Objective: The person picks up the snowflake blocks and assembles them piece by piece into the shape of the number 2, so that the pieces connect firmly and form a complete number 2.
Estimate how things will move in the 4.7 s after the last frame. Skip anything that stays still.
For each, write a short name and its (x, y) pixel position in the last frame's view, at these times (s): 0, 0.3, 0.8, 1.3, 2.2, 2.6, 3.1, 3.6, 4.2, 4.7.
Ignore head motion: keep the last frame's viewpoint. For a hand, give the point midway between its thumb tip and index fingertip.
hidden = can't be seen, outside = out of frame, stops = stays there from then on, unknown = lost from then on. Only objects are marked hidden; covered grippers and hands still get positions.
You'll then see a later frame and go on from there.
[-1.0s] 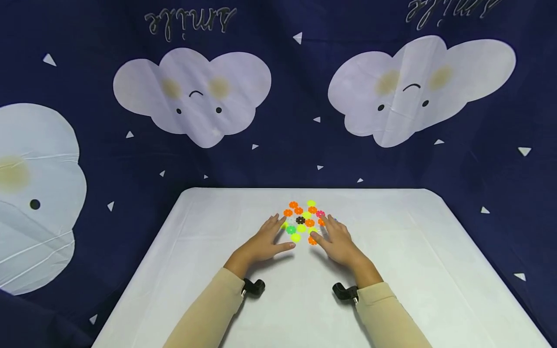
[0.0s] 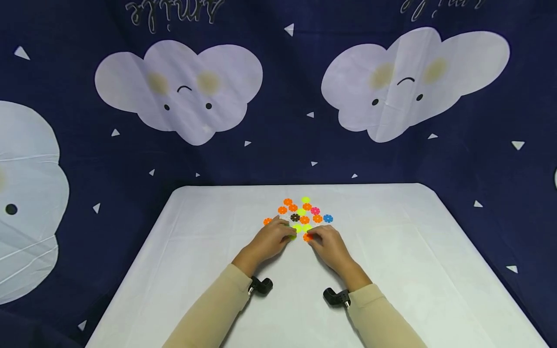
orange snowflake block: (307, 237) (307, 237) (306, 234) (300, 236) (301, 235) (299, 237) (299, 237) (291, 235) stops

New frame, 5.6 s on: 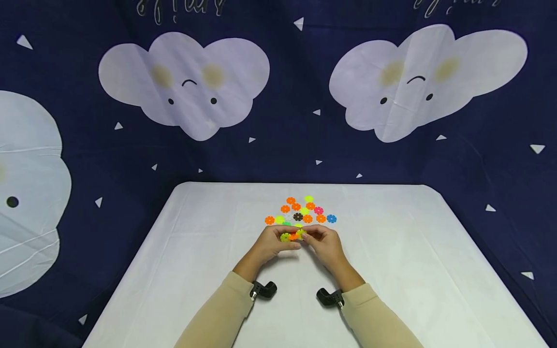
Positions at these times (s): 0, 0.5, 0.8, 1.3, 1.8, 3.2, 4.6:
yellow snowflake block: (285, 237) (282, 235) (282, 234) (281, 235) hidden (281, 245) (280, 249)
orange snowflake block: (293, 237) (291, 234) (290, 233) (290, 234) hidden hidden (284, 242)
yellow snowflake block: (300, 234) (298, 232) (297, 231) (297, 233) (295, 231) (292, 234) (287, 234)
white snowflake block: hidden hidden (318, 228) (316, 231) (313, 232) (299, 237) (296, 232)
right hand: (303, 233) (316, 223) (324, 227) (319, 230) (310, 233) (303, 236) (299, 227)

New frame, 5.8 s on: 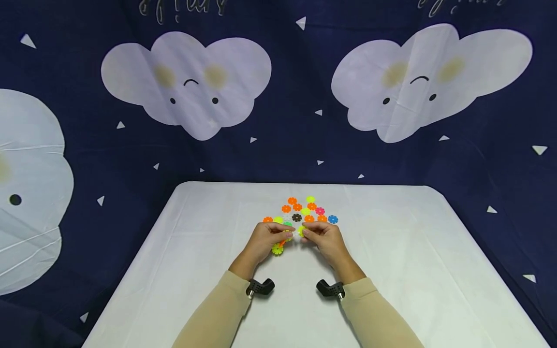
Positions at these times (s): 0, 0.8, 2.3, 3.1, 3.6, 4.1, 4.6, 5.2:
yellow snowflake block: (302, 231) (298, 231) (294, 227) (294, 226) stops
blue snowflake block: (332, 219) (332, 219) (312, 223) (304, 229) (304, 228) (303, 226) (303, 229) (298, 230)
left hand: (294, 232) (297, 232) (293, 226) (292, 226) (291, 225) (291, 226) (293, 229) (284, 216)

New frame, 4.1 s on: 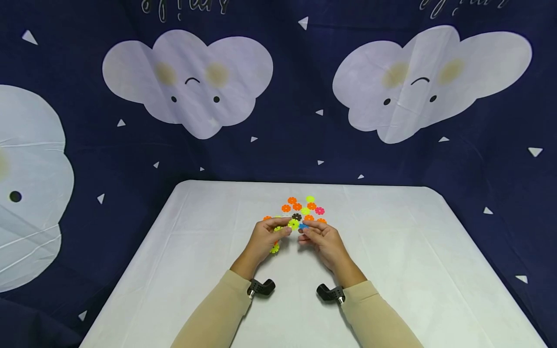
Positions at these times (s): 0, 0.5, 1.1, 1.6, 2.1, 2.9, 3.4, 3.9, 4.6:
yellow snowflake block: (274, 247) (275, 250) (272, 244) (265, 240) (261, 226) (254, 222) (253, 217) (251, 228) (252, 231)
orange snowflake block: hidden hidden (276, 237) (272, 233) (268, 222) (261, 220) (261, 215) (258, 223) (258, 227)
yellow snowflake block: (278, 229) (279, 231) (281, 228) (277, 226) (276, 220) (269, 215) (269, 211) (264, 218) (264, 219)
yellow snowflake block: (293, 224) (295, 227) (296, 223) (292, 223) (292, 223) (284, 219) (283, 217) stops
orange snowflake block: (321, 221) (321, 221) (321, 221) (321, 221) (321, 221) (319, 228) (310, 233) (300, 233) (296, 232)
left hand: (291, 225) (293, 228) (285, 215) (292, 225) (299, 227) (292, 226) stops
right hand: (304, 227) (303, 228) (303, 229) (296, 232) (294, 234) (319, 230) (313, 230) (305, 231) (301, 231)

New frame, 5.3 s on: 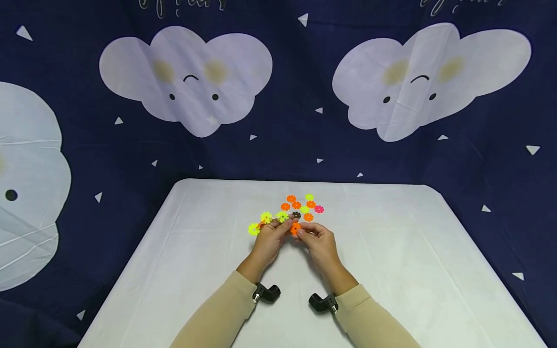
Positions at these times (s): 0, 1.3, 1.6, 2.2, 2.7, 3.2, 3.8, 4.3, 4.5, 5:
yellow snowflake block: (254, 229) (262, 248) (260, 246) (259, 243) (259, 241) (270, 249) (272, 248) (264, 241) (265, 243) (267, 247)
orange snowflake block: (260, 224) (264, 239) (263, 236) (262, 233) (260, 232) (269, 239) (270, 239) (263, 233) (265, 234) (266, 237)
yellow snowflake block: (266, 217) (265, 229) (265, 227) (263, 225) (261, 223) (267, 230) (268, 231) (262, 224) (264, 225) (265, 227)
yellow snowflake block: (282, 217) (277, 219) stops
orange snowflake block: (296, 229) (294, 222) (293, 222) stops
orange snowflake block: (308, 217) (308, 217) (308, 217) (308, 219) (299, 226) (297, 227) (297, 228) (290, 226) stops
right hand: (300, 228) (313, 224) (311, 224) (306, 217) (301, 225) (298, 229) (299, 230) (310, 219) (320, 213) (315, 209)

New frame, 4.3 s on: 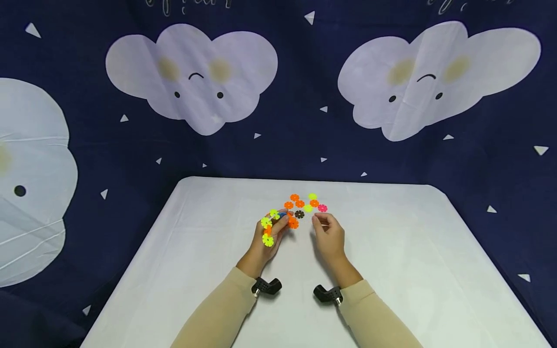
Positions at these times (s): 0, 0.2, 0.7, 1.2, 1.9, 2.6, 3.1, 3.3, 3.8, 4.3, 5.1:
pink snowflake block: (322, 208) (322, 208) (323, 211) (312, 225) (305, 229) stops
right hand: (314, 218) (324, 212) (319, 208) (311, 223) (304, 229) (304, 229) (302, 230) (306, 225) (302, 218) (288, 217) (297, 222)

